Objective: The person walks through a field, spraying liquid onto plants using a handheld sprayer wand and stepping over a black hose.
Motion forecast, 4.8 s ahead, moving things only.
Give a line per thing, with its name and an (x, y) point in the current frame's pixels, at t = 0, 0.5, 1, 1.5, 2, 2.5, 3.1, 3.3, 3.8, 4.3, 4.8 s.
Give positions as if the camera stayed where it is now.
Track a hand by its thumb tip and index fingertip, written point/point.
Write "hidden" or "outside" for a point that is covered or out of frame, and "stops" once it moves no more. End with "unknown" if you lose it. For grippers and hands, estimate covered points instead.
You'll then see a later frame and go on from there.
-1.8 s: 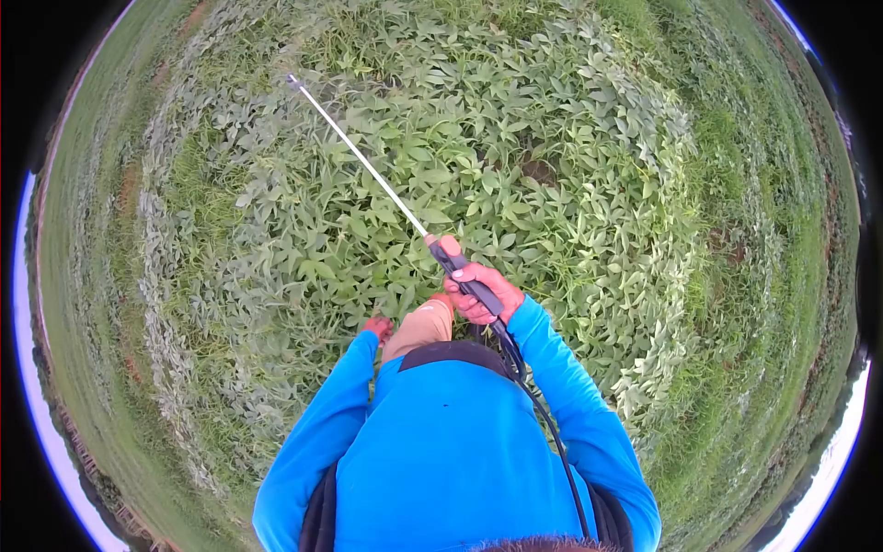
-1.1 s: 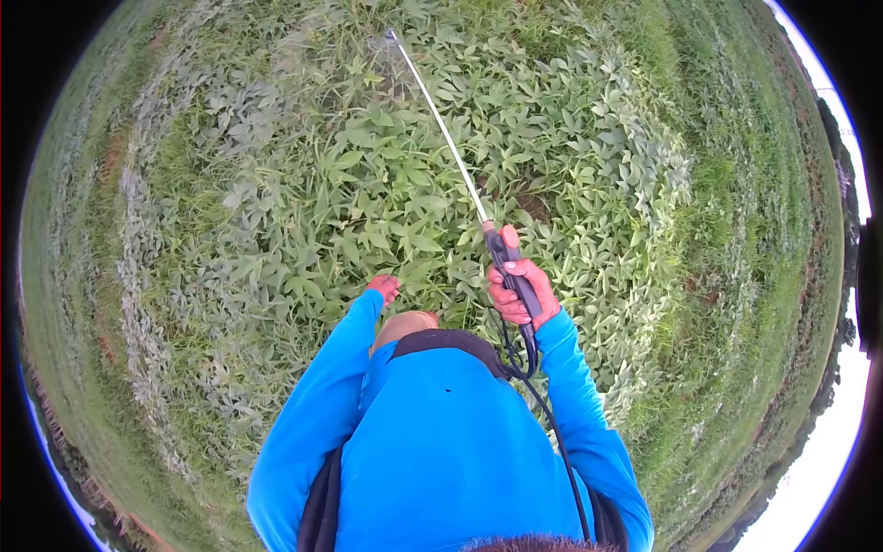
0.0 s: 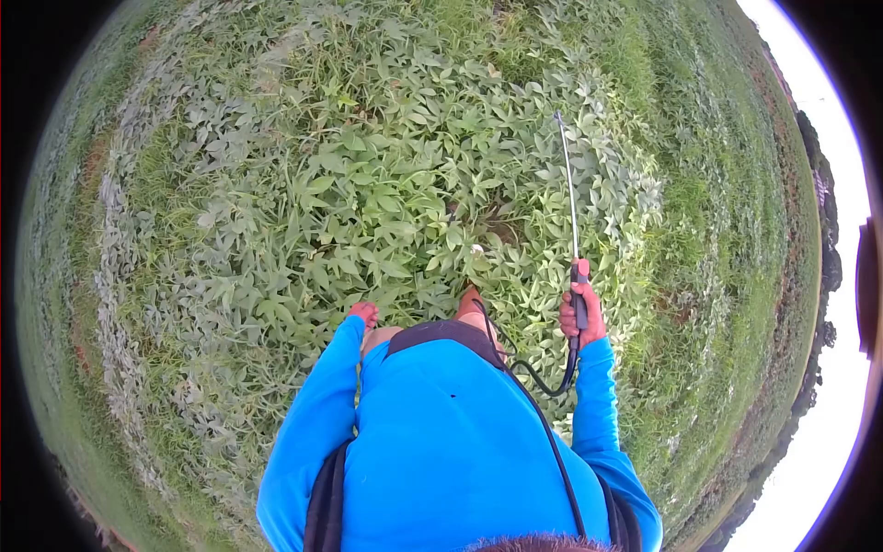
sprayer wand with black handle: (575, 237) (503, 142) (464, 84) (545, 125) (580, 112) (535, 57) (558, 47) (565, 53) (577, 62) (533, 34) outside
left hand: (374, 305)/(376, 311) (409, 261)/(410, 269) (377, 291)/(379, 298) (390, 281)/(391, 289) (425, 249)/(424, 258) (411, 216)/(414, 224) (404, 221)/(406, 227) (414, 173)/(416, 180) (439, 149)/(442, 155) (413, 183)/(417, 191) (417, 116)/(420, 121)
right hand: (577, 283)/(570, 300) (539, 186)/(539, 203) (474, 121)/(473, 139) (536, 137)/(529, 152) (573, 130)/(566, 142) (555, 91)/(549, 107) (561, 65)/(554, 78) (571, 67)/(566, 80) (566, 75)/(562, 88) (546, 55)/(543, 65) outside

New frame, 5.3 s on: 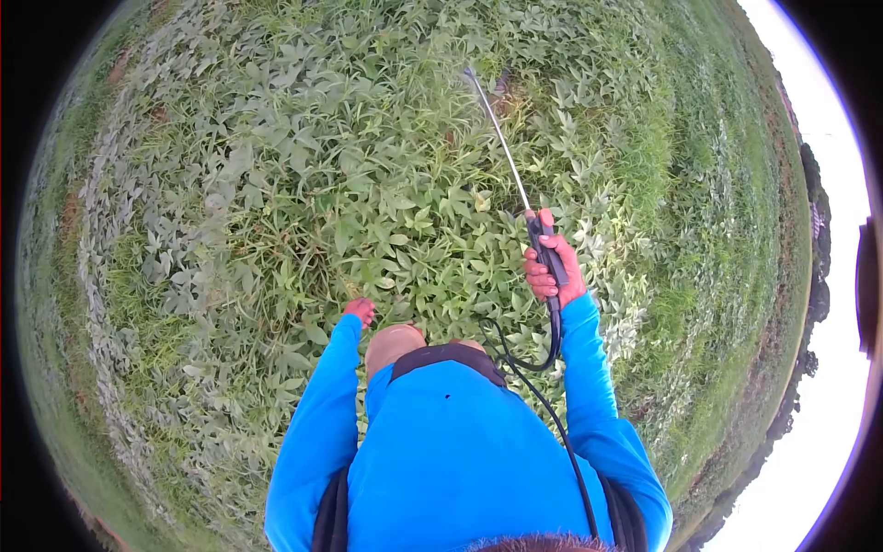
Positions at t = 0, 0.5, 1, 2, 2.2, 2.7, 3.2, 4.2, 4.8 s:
sprayer wand with black handle: (520, 189) (594, 235) (645, 188) (558, 95) (558, 64) (612, 88) (635, 126) (583, 12) outside
left hand: (369, 300)/(372, 306) (377, 289)/(379, 296) (399, 263)/(401, 268) (386, 286)/(388, 292) (397, 281)/(398, 287) (462, 196)/(461, 204) (447, 163)/(448, 172) (462, 82)/(463, 88) (447, 48)/(448, 52)
right hand: (546, 237)/(539, 257) (601, 261)/(590, 276) (635, 208)/(628, 219) (585, 146)/(575, 160) (581, 113)/(571, 126) (614, 119)/(608, 131) (630, 154)/(621, 162) (617, 47)/(611, 53) (593, 8)/(588, 12)

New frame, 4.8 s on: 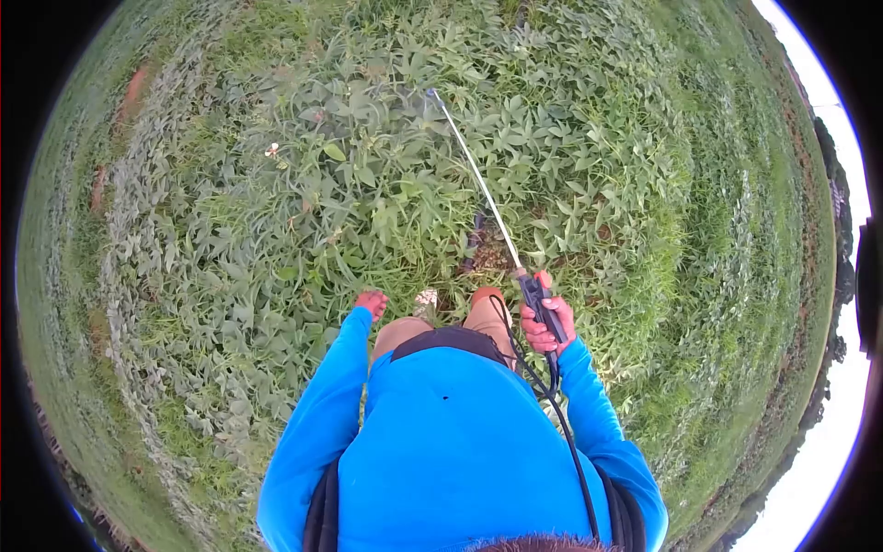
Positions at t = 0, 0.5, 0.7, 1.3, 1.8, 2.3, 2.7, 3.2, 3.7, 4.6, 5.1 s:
sprayer wand with black handle: (504, 232) (541, 263) (511, 279) (536, 316) (535, 296) (546, 298) (547, 292) (492, 221) (505, 95) (627, 176) (631, 136)
left hand: (382, 294)/(384, 298) (424, 263)/(426, 271) (426, 215)/(433, 225) (466, 217)/(474, 225) (455, 219)/(468, 228) (471, 221)/(475, 230) (472, 214)/(474, 223) (397, 184)/(433, 196) (465, 285)/(465, 298) (434, 284)/(436, 289) (451, 258)/(454, 266)
right hand: (549, 299)/(537, 315) (564, 366)/(575, 363) (580, 396)/(593, 383) (629, 388)/(637, 370) (642, 338)/(648, 322) (647, 351)/(658, 340) (650, 345)/(660, 334) (605, 291)/(615, 279) (522, 159)/(518, 163) (617, 203)/(610, 212) (632, 169)/(624, 178)

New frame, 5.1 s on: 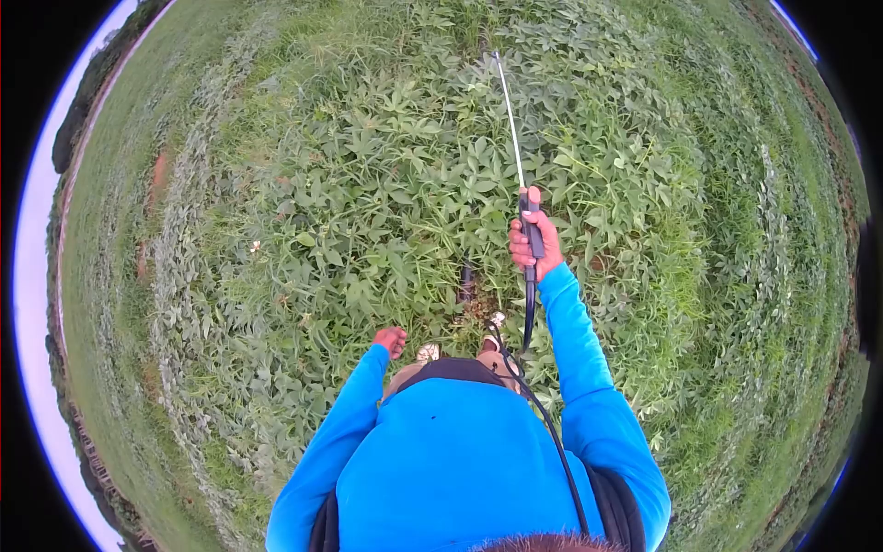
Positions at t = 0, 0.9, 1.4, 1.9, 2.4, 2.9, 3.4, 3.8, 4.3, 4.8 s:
sprayer wand with black handle: (520, 172) (496, 77) (564, 114) (599, 96) (483, 31) (408, 4) outside outside outside outside
left hand: (399, 329)/(403, 336) (385, 322)/(391, 328) (403, 288)/(407, 294) (412, 212)/(415, 221) (379, 201)/(382, 208) (385, 193)/(389, 198) (406, 157)/(410, 163) (400, 161)/(404, 168) (403, 152)/(407, 161) (416, 115)/(420, 123)
right hand: (529, 213)/(521, 227) (498, 102)/(490, 122) (547, 138)/(542, 153) (571, 110)/(565, 121) (499, 52)/(488, 61) (435, 18)/(429, 28) outside/(422, 6) (450, 3)/(450, 13) (486, 8)/(487, 18) outside/(509, 1)

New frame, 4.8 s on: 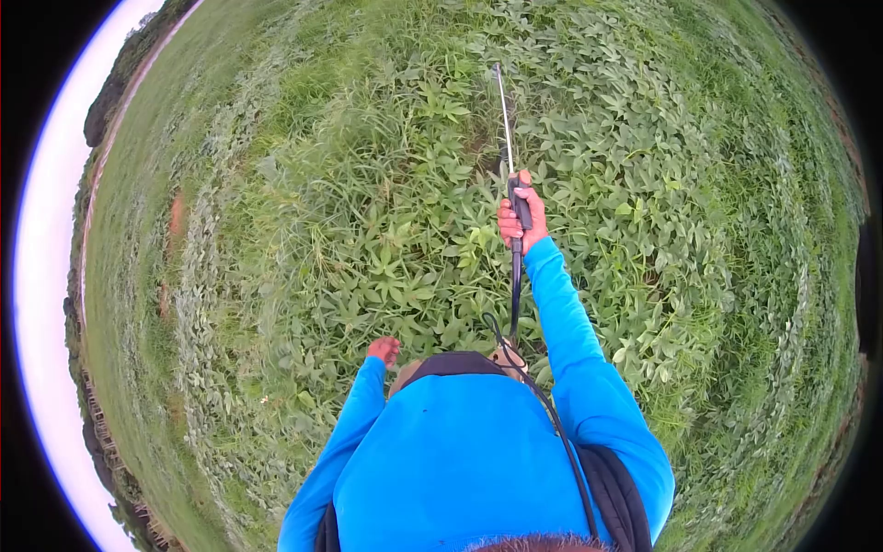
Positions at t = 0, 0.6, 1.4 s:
sprayer wand with black handle: (510, 164) (404, 115) (429, 45)
left hand: (392, 336)/(397, 344) (391, 320)/(394, 326) (388, 188)/(392, 192)
right hand: (519, 189)/(511, 206) (432, 145)/(431, 164) (434, 65)/(430, 75)

